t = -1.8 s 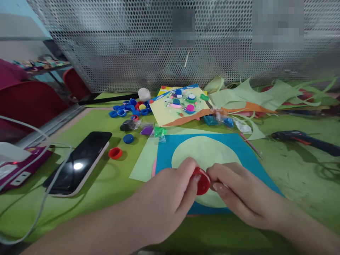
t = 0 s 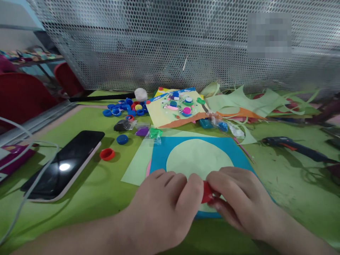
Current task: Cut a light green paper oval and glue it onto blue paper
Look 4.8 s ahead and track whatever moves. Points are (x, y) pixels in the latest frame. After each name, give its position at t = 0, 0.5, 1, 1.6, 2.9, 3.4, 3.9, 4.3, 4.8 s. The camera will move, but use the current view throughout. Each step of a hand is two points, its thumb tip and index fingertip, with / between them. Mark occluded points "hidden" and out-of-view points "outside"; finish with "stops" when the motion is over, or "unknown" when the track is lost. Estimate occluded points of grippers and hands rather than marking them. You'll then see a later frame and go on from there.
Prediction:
red bottle cap: (207, 192) (201, 185) (197, 181) (200, 196) (199, 196) (198, 190) (199, 192) (202, 199) (208, 211)
left hand: (190, 193)/(198, 181) (187, 182)/(194, 176) (186, 182)/(188, 183) (194, 191)/(184, 207) (191, 189)/(183, 209) (188, 186)/(188, 198) (187, 192)/(187, 205) (189, 202)/(189, 210) (201, 203)/(196, 220)
right hand: (214, 200)/(212, 201) (212, 182)/(209, 199) (209, 180)/(209, 196) (213, 186)/(219, 207) (210, 183)/(216, 204) (207, 190)/(207, 200) (205, 193)/(216, 205) (218, 202)/(231, 209) (217, 207)/(236, 223)

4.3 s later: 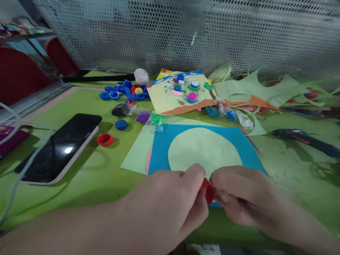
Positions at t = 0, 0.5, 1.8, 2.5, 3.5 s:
red bottle cap: (208, 191) (215, 205) (213, 204) (209, 193) (203, 178)
left hand: (193, 193)/(192, 202) (207, 196)/(201, 215) (203, 194)/(202, 214) (198, 191)/(197, 203) (194, 179)/(192, 186)
right hand: (224, 194)/(242, 204) (226, 202)/(250, 222) (236, 205)/(240, 221) (226, 186)/(237, 216) (209, 189)/(218, 193)

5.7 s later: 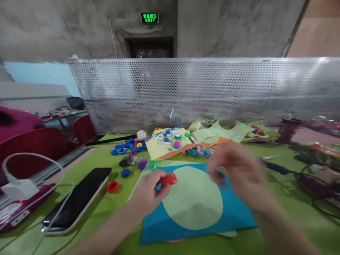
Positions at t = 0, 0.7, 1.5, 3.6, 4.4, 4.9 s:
red bottle cap: (168, 180) (178, 191) (176, 192) (177, 189) (176, 194) (175, 191)
left hand: (167, 180)/(169, 181) (171, 192)/(177, 184) (166, 193)/(179, 174) (173, 191)/(178, 182) unknown

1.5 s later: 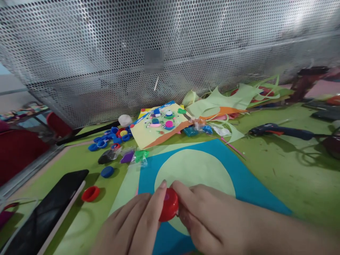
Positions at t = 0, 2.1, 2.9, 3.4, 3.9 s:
red bottle cap: (168, 205) (170, 197) (167, 217) (166, 205) (164, 197)
left hand: (152, 211)/(166, 185) (163, 204)/(170, 183) unknown
right hand: (181, 220)/(175, 213) (190, 198)/(192, 212) (196, 222)/(216, 239) (169, 216)/(182, 220) (178, 211)/(185, 216)

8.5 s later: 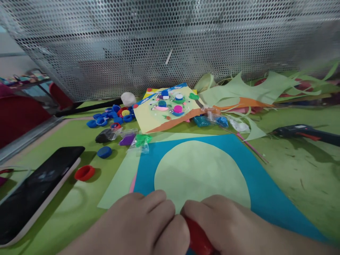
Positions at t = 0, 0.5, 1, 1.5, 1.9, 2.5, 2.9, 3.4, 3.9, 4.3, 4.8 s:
red bottle cap: (197, 237) (187, 217) (185, 220) (189, 217) (197, 237) (193, 215) (190, 201) (189, 199) (180, 192) (179, 187) (180, 199)
right hand: (187, 240)/(194, 237) (180, 213)/(189, 210) (176, 218)/(188, 221) (186, 213)/(187, 216) (189, 224)/(185, 225) (197, 222)/(181, 214) (192, 212)/(172, 187) (180, 200)/(174, 208) (180, 200)/(179, 189) (180, 196)/(182, 201) (192, 211)/(186, 214)

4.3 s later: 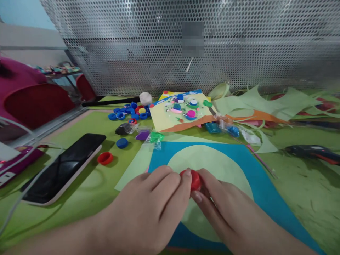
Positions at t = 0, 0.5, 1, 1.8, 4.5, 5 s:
red bottle cap: (192, 181) (190, 194) (191, 204) (193, 207) (162, 157) (162, 157)
left hand: (179, 195)/(190, 177) (181, 207)/(194, 193) (185, 209)/(195, 191) (188, 202)/(191, 200) (139, 130)/(136, 124) (150, 146)/(155, 137)
right hand: (192, 189)/(192, 195) (200, 205)/(193, 208) (202, 214)/(196, 214) (196, 209)/(201, 219) unknown

